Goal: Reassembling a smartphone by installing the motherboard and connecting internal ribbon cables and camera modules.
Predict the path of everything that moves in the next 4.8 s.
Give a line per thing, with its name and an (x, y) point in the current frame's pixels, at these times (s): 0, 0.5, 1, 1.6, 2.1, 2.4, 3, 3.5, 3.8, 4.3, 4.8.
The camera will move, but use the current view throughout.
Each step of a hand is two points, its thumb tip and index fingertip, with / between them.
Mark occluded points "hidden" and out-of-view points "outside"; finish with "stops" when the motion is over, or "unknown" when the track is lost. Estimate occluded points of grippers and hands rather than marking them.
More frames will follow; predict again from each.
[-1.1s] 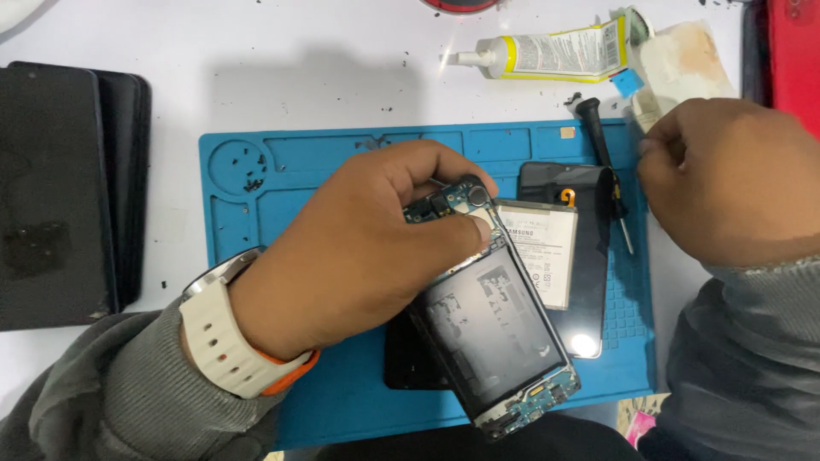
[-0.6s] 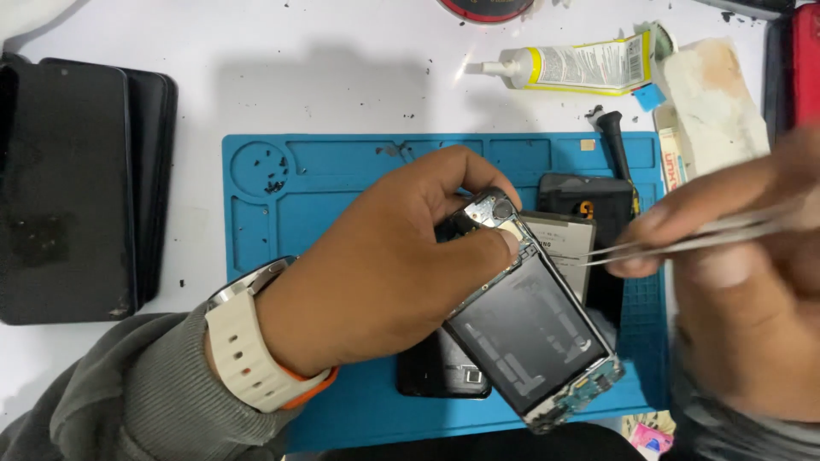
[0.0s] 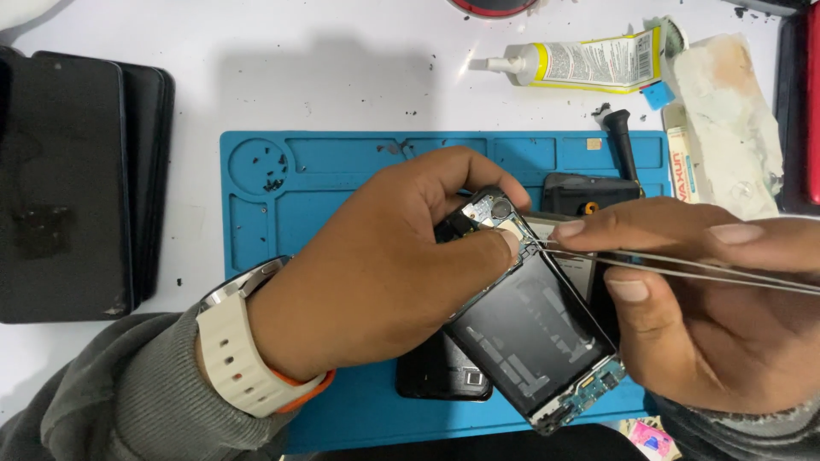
opened smartphone chassis: (527, 311) (527, 312) (520, 310) (520, 311) (523, 329) (523, 334) (523, 336) (525, 341) (528, 340) (533, 345) (527, 326)
metal tweezers: (685, 268) (680, 271) (673, 276) (673, 281) (674, 287) (674, 289) (671, 298) (673, 314) (678, 312) (677, 294) (678, 284)
left hand: (506, 237)/(528, 216) (503, 238)/(526, 221) (503, 237)/(524, 220) (503, 238)/(524, 219) (496, 253)/(520, 236) (494, 260)/(520, 240) (496, 267)/(522, 250) (495, 271)/(525, 252) (507, 266)/(529, 249) (510, 268)/(534, 247) (507, 266)/(534, 244)
right hand: (626, 269)/(591, 224) (622, 274)/(582, 225) (607, 274)/(572, 231) (602, 279)/(584, 232) (621, 278)/(569, 237) (623, 284)/(570, 243) (622, 297)/(566, 255) (629, 313)/(646, 258) (633, 304)/(583, 252) (637, 293)/(580, 249) (639, 298)/(598, 245)

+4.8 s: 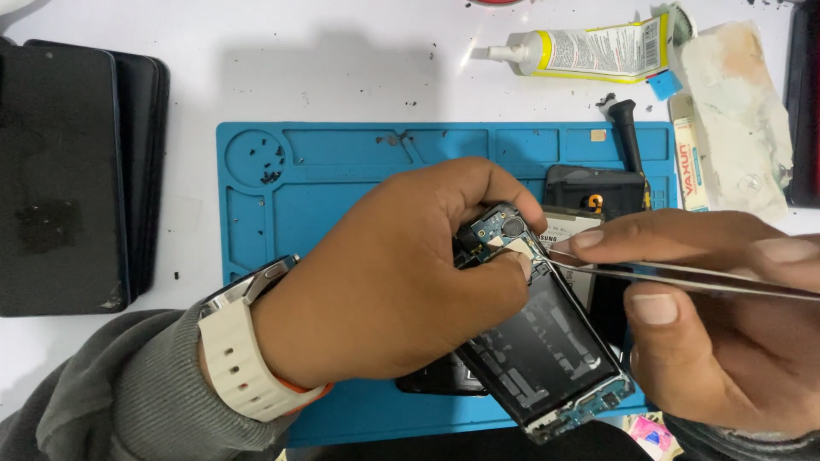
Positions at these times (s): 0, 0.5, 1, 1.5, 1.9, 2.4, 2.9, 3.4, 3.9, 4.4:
metal tweezers: (689, 279) (679, 282) (684, 286) (687, 292) (676, 325) (677, 326) (678, 326) (679, 325) (678, 332) (697, 274)
left hand: (513, 260)/(540, 238) (516, 259)/(543, 238) (515, 255)/(545, 249) (526, 253)/(547, 248) (523, 255)/(547, 247) (525, 255)/(548, 246) (527, 255)/(550, 247) (527, 256)/(549, 248) (521, 264)/(547, 260) (522, 255)/(551, 243)
right hand: (649, 293)/(607, 239) (628, 283)/(592, 241) (631, 285)/(593, 249) (633, 294)/(597, 249) (623, 317)/(618, 262) (625, 327)/(580, 280) (632, 327)/(591, 270) (634, 319)/(656, 280) (628, 330)/(647, 295) (665, 282)/(617, 241)

